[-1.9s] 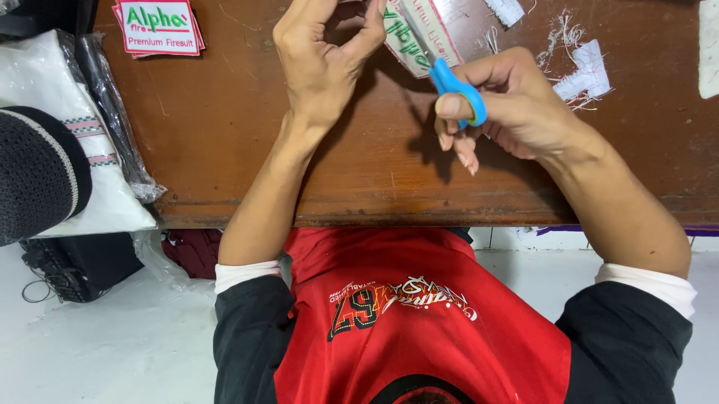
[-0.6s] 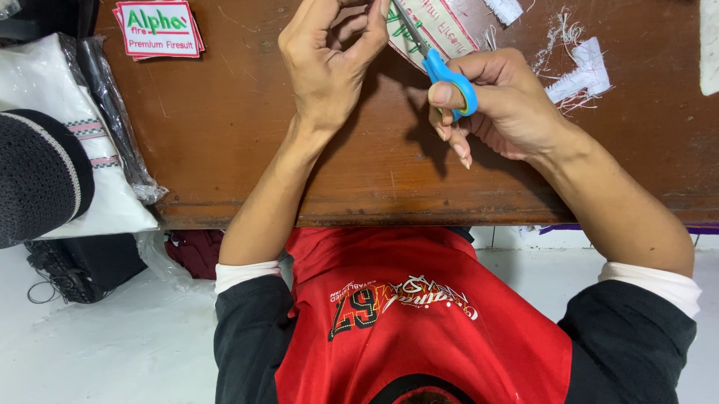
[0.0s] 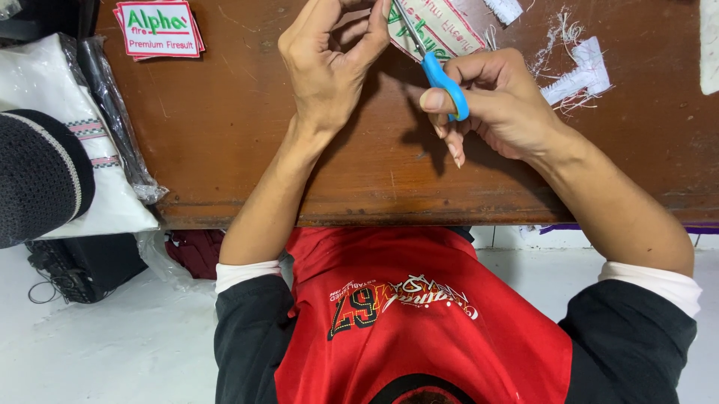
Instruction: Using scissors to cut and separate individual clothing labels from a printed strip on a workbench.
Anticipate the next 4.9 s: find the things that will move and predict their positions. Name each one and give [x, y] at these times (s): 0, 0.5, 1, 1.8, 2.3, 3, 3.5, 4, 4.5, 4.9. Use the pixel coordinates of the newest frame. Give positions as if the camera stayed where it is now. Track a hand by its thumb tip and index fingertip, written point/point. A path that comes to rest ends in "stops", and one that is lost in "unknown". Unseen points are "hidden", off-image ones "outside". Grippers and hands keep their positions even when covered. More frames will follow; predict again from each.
blue-handled scissors: [431, 65] [430, 63] [430, 63] [477, 20] [464, 24] [468, 23] [489, 18] [498, 15] [488, 17] [468, 27]
white Alpha label with red border: [434, 28] [439, 26] [439, 25] [431, 28] [443, 41] [452, 49] [455, 39] [456, 39] [410, 41] [392, 47]
left hand: [384, 8]/outside [388, 8]/outside [388, 9]/outside [376, 4]/outside [384, 25]/[391, 30] [425, 82]/[420, 73] [413, 19]/[420, 13] [420, 22]/[428, 14] [388, 16]/[383, 11] [388, 29]/[364, 45]
right hand: [422, 105]/[454, 118] [418, 105]/[456, 118] [416, 108]/[458, 118] [441, 45]/[496, 64] [468, 59]/[498, 51] [477, 61]/[507, 49] [481, 39]/[524, 34] [479, 35]/[529, 36] [503, 26]/[515, 31] [493, 49]/[512, 30]

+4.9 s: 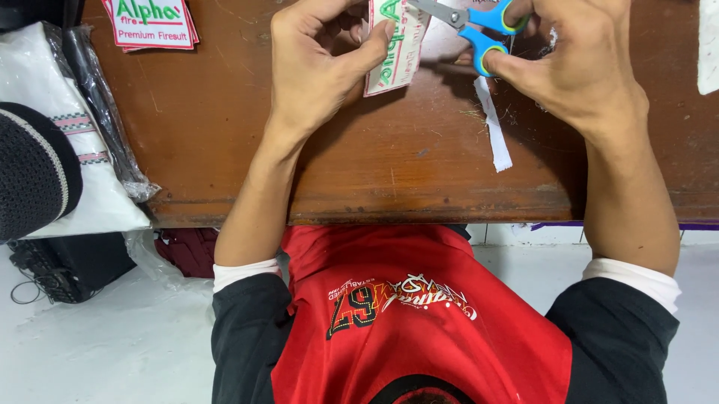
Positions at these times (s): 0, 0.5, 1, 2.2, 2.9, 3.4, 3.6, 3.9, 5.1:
blue-handled scissors: [470, 24] [466, 28] [466, 28] [474, 24] [491, 23] [490, 24] [494, 23] [495, 24] [446, 61]
white Alpha label with red border: [395, 43] [388, 49] [386, 50] [399, 58] [435, 52] [431, 57] [429, 63] [430, 69] [401, 22]
left hand: [391, 25]/[366, 41] [383, 34]/[378, 35] [383, 34]/[380, 31] [397, 9]/[402, 2] [421, 41]/[429, 18] [418, 36]/[424, 10] [420, 39]/[425, 10] [423, 45]/[428, 20] [389, 7]/[379, 5]
right hand: [494, 47]/[514, 28] [491, 46]/[513, 32] [489, 50]/[511, 36] [451, 61]/[492, 35] [456, 42]/[515, 25] [453, 44]/[508, 39] [457, 41]/[504, 38] [457, 41]/[504, 43] [447, 100]/[451, 111]

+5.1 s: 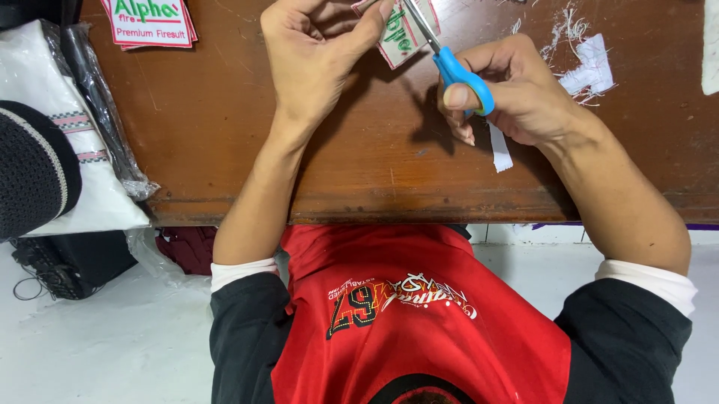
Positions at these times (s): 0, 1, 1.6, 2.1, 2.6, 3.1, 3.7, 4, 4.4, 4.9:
blue-handled scissors: [446, 62] [434, 58] [460, 45] [447, 60] [447, 55] [448, 48] [439, 62] [432, 68] [427, 72] [440, 67]
white Alpha label with red border: [400, 22] [420, 15] [427, 10] [430, 16] [428, 15] [435, 15] [419, 16] [405, 30] [394, 35] [409, 18]
left hand: [388, 6]/[378, 5] [382, 5]/outside [389, 6]/[371, 26] [384, 2]/[376, 9] outside/[376, 14] [389, 8]/outside outside/[371, 13] outside/[373, 8] [367, 1]/[355, 14] [362, 4]/outside
right hand: [447, 102]/[451, 112] [431, 99]/[443, 100] [475, 82]/[451, 105] [461, 101]/[449, 116] [461, 95]/[449, 113] [459, 92]/[443, 102] [449, 103]/[441, 111] [442, 110]/[438, 115] [434, 118]/[437, 116] [437, 116]/[457, 111]

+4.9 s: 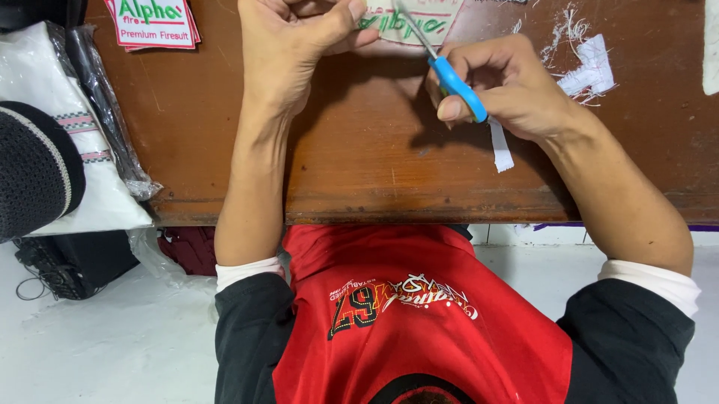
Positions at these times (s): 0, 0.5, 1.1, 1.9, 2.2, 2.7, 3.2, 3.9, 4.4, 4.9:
white Alpha label with red border: [410, 19] [414, 14] [424, 16] [425, 18] [424, 18] [423, 16] [420, 13] [416, 11] [425, 15] [426, 24]
left hand: [364, 6]/outside [375, 14]/[360, 12] [379, 18]/[374, 12] [377, 22]/[373, 5] [380, 23]/[371, 10] [380, 24]/[371, 8] [382, 21]/[374, 9] [384, 23]/[376, 17] [379, 21]/[373, 5] [382, 24]/[374, 9]
right hand: [439, 116]/[458, 112] [442, 124]/[462, 121] [459, 117]/[460, 127] [453, 118]/[459, 121] [452, 119]/[461, 123] [452, 119]/[462, 123] [454, 115]/[461, 119] [453, 114]/[453, 114] [456, 118]/[461, 121] [460, 114]/[460, 122]

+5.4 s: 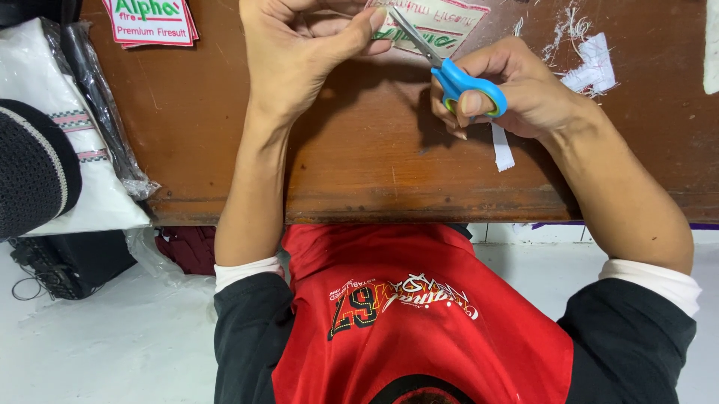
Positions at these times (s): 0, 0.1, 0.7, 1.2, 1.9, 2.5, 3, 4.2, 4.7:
blue-handled scissors: [446, 71] [446, 71] [523, 35] [490, 23] [482, 27] [485, 24] [481, 28] [443, 60] [442, 60]
white Alpha label with red border: [429, 26] [429, 27] [438, 40] [473, 53] [466, 52] [468, 47] [465, 49] [421, 25] [416, 24]
left hand: [381, 20]/[371, 7] [381, 19]/[370, 6] [395, 16]/[394, 1] [446, 43]/[451, 27] [448, 39]/[442, 30] [445, 40]/[444, 23] [438, 31]/[435, 29] [386, 0]/[379, 2] [388, 3]/outside
right hand: [464, 110]/[460, 123] [464, 109]/[460, 122] [472, 49]/[537, 61] [477, 54]/[525, 52] [476, 60]/[519, 54] [478, 54]/[524, 52] [473, 58]/[516, 56] [440, 97]/[456, 115] [438, 99]/[473, 113]

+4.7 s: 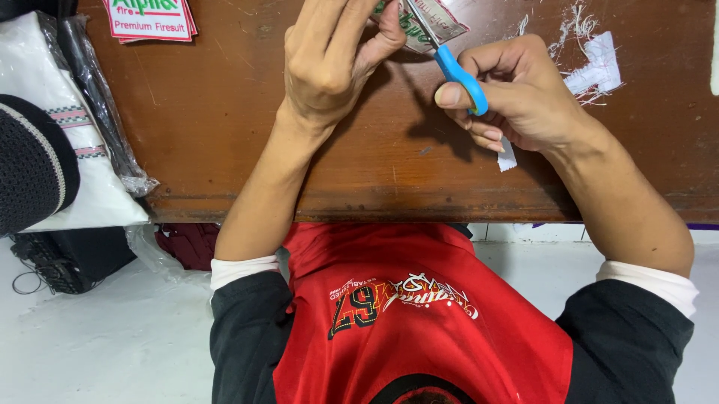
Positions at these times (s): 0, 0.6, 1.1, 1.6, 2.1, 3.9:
blue-handled scissors: [445, 58] [449, 54] [443, 61] [448, 61] [450, 58] [525, 16]
white Alpha label with red border: [418, 21] [409, 21] [436, 24] [437, 24] [429, 26] [467, 23]
left hand: outside outside/[370, 2] outside/[378, 5] outside/[376, 6] outside [431, 41]/[417, 4]
right hand: [440, 98]/[475, 113] [442, 97]/[478, 112] [443, 96]/[457, 121] [458, 84]/[457, 122] [463, 81]/[462, 121] [490, 13]/[535, 30]

